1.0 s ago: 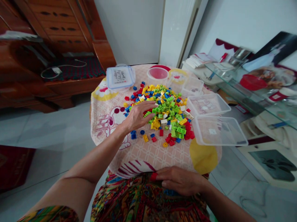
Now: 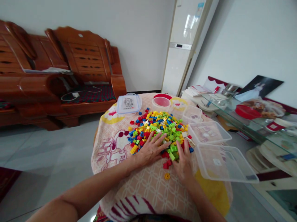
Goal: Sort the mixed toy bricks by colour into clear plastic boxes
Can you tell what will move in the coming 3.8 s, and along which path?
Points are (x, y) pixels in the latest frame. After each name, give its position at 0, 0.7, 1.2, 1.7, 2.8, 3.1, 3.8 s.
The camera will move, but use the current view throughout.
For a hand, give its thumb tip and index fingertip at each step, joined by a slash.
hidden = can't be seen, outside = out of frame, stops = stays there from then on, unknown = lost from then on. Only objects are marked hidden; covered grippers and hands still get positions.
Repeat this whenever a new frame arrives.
pile of mixed toy bricks: (159, 131) (157, 137) (158, 138) (159, 136) stops
left hand: (162, 158)/(171, 143) (151, 113)/(150, 115) (158, 116)/(156, 116) (156, 117)/(156, 116) (141, 124)/(141, 122) stops
right hand: (175, 157)/(178, 141) (178, 121)/(177, 119) (173, 118)/(173, 118) (183, 121)/(178, 117) (198, 138)/(197, 132) (201, 155)/(201, 154) (196, 149)/(195, 150)

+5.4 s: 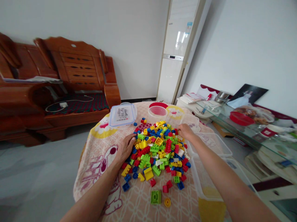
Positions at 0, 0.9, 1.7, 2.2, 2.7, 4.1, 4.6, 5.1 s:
left hand: (134, 138)/(136, 135) (134, 138)/(136, 135) (134, 138)/(137, 135) (134, 138)/(137, 136) (134, 138)/(137, 136) (147, 120)/(148, 119) (147, 122)/(147, 124) (145, 123)/(147, 123)
right hand: (180, 132)/(177, 133) (190, 128)/(189, 129) (192, 125)/(191, 126) (187, 125)/(185, 124) (185, 126)/(182, 126) (173, 157)/(170, 148) stops

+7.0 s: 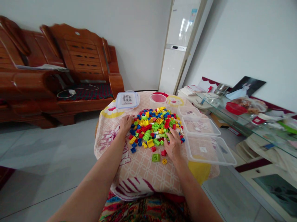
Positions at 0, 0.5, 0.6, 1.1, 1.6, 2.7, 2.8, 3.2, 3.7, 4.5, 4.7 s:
small green brick: hidden (193, 135) (192, 136) hidden hidden hidden hidden (192, 145) stops
right hand: (167, 138)/(164, 134) (193, 137)/(192, 133) (193, 137)/(192, 133) (169, 133)/(167, 132) (167, 132)/(165, 134) (191, 138)/(188, 138) (185, 136)/(183, 136) (170, 141)/(170, 134) (168, 140)/(166, 137) (163, 142)/(160, 141) (167, 141)/(164, 139)

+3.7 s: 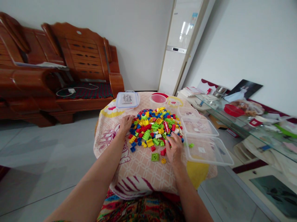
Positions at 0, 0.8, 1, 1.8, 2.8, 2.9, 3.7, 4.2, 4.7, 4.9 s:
small green brick: hidden (162, 142) (166, 143) (192, 152) stops
right hand: (167, 140)/(165, 137) (163, 142)/(159, 141) (166, 141)/(163, 139) (174, 143)/(170, 143) (171, 145)/(167, 147) (172, 145)/(168, 146) (193, 142)/(190, 143) (192, 145)/(190, 145) stops

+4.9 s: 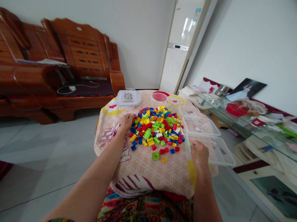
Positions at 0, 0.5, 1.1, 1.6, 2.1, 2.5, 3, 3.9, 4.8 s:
small lime green brick: hidden hidden (163, 143) (163, 143) (163, 143) (163, 143) (164, 143) (195, 149) (195, 149)
right hand: (192, 144)/(190, 145) (184, 141)/(180, 140) (164, 145)/(161, 142) (164, 144)/(161, 142) (166, 143)/(163, 142) (164, 145)/(164, 142) (165, 144)/(163, 143) (198, 148)/(196, 147) (158, 142)/(158, 144)

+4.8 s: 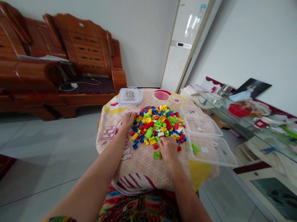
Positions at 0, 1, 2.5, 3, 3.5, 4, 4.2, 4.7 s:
square green brick: (157, 155) (157, 155) (158, 154) (191, 146) (198, 145) stops
lime green brick: (158, 139) (195, 141) (196, 142) hidden hidden hidden hidden hidden
right hand: (160, 141)/(160, 143) (199, 143)/(197, 143) (158, 157)/(154, 153) (186, 142)/(184, 140) (198, 144)/(197, 142) (191, 141)/(189, 138) (175, 141)/(173, 137) (150, 138)/(148, 131)

